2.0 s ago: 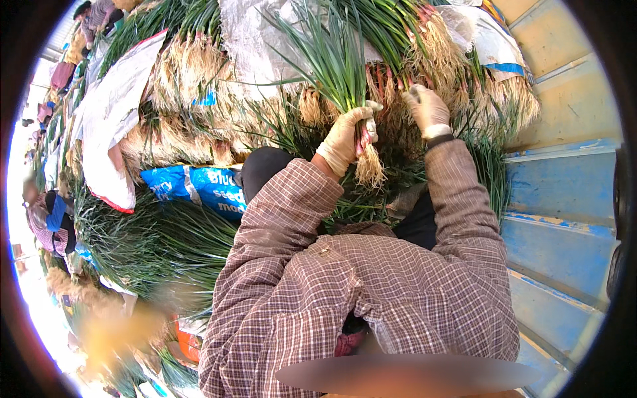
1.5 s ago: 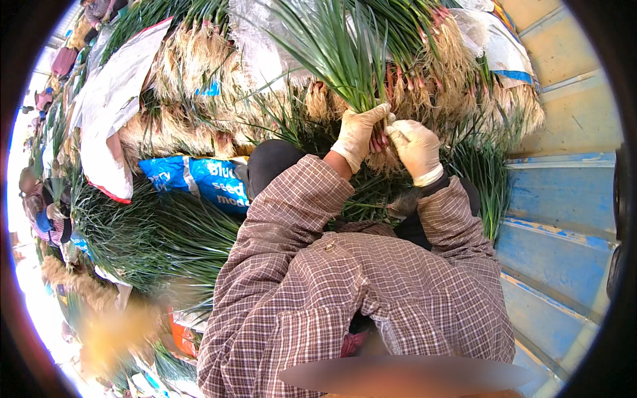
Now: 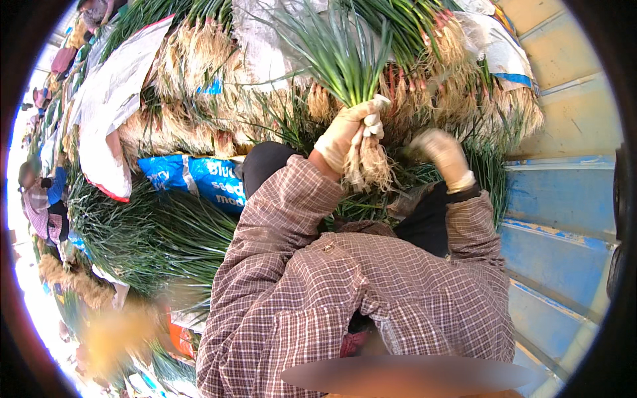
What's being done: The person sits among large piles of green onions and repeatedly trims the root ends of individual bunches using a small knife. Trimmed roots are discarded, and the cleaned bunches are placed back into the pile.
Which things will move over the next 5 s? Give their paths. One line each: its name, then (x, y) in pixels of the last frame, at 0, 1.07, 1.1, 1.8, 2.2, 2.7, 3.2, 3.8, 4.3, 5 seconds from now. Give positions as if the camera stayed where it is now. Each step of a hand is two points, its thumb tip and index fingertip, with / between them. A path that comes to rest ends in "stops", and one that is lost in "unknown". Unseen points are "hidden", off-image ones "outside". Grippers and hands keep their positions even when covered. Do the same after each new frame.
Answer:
bunch of green onions: (355, 85) (359, 87) (358, 87) (343, 79) (356, 85) (348, 82) (354, 81) (350, 82) (346, 80) (355, 82)
left hand: (376, 101)/(385, 103) (382, 106)/(391, 111) (379, 104)/(389, 110) (372, 94)/(380, 90) (381, 102)/(389, 107) (373, 101)/(377, 97) (379, 102)/(387, 101) (374, 97)/(381, 100) (365, 91)/(374, 92) (379, 97)/(387, 98)
right hand: (423, 148)/(417, 141) (393, 93)/(386, 92) (395, 92)/(385, 93) (401, 78)/(409, 71) (394, 106)/(391, 108) (412, 130)/(404, 129) (425, 87)/(430, 82) (405, 97)/(410, 85) (416, 135)/(411, 141) (398, 146)/(397, 140)

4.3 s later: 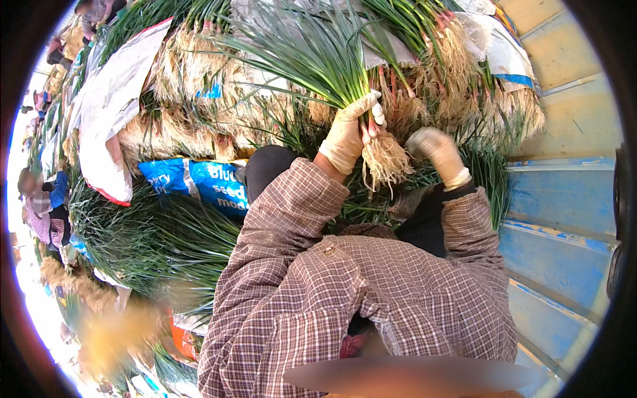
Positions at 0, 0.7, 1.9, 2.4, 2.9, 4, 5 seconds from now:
bunch of green onions: (346, 84) (356, 85) (357, 39) (369, 41) (364, 50) (365, 51) (358, 56)
single green onion: hidden hidden outside (394, 40) hidden hidden hidden
left hand: (366, 95)/(375, 96) (380, 100)/(389, 101) (380, 54)/(391, 47) (395, 53)/(407, 69) (394, 60)/(400, 68) (393, 68)/(399, 74) (392, 69)/(402, 75)
right hand: (418, 139)/(412, 145) (400, 150)/(398, 144) (444, 34)/(446, 26) (415, 78)/(419, 72) (407, 51)/(417, 62) (401, 73)/(404, 73) (428, 83)/(427, 79)

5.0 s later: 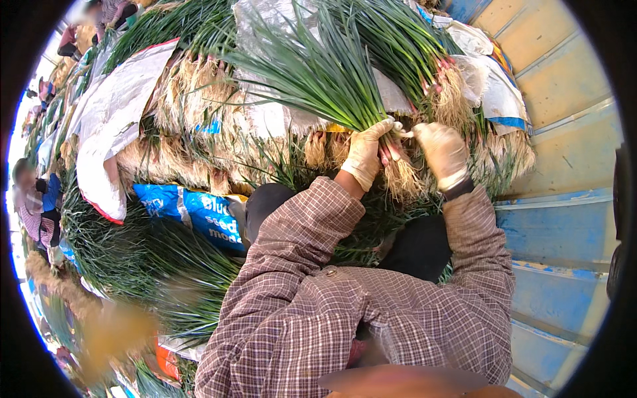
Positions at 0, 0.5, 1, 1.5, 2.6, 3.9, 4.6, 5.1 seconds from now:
bunch of green onions: (356, 104) (341, 105) (346, 110) (341, 108) (358, 110) (337, 116) (352, 120) (350, 121)
single green onion: hidden hidden hidden (414, 66) (396, 102) hidden hidden hidden
left hand: (388, 119)/(397, 126) (378, 120)/(383, 120) (376, 127)/(380, 123) (376, 122)/(382, 120) (383, 126)/(392, 127) (361, 132)/(367, 140) (375, 140)/(382, 140) (369, 141)/(377, 147)
right hand: (422, 133)/(422, 129) (458, 137)/(456, 131) (475, 196)/(473, 188) (427, 94)/(433, 93) (412, 133)/(405, 135) (438, 175)/(439, 169) (430, 153)/(423, 163) (430, 105)/(432, 103)

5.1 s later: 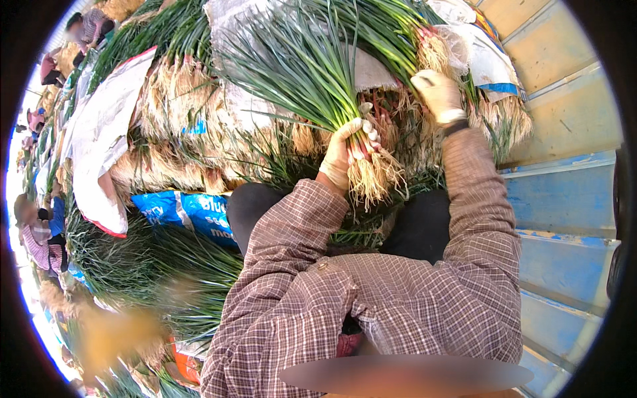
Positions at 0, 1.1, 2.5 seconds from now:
bunch of green onions: (333, 102) (345, 102) (349, 104)
single green onion: hidden (386, 65) (375, 85)
left hand: (355, 120)/(364, 125) (371, 117)/(382, 109) (376, 120)/(391, 112)
right hand: (415, 78)/(418, 76) (413, 108)/(420, 103) (400, 137)/(402, 128)

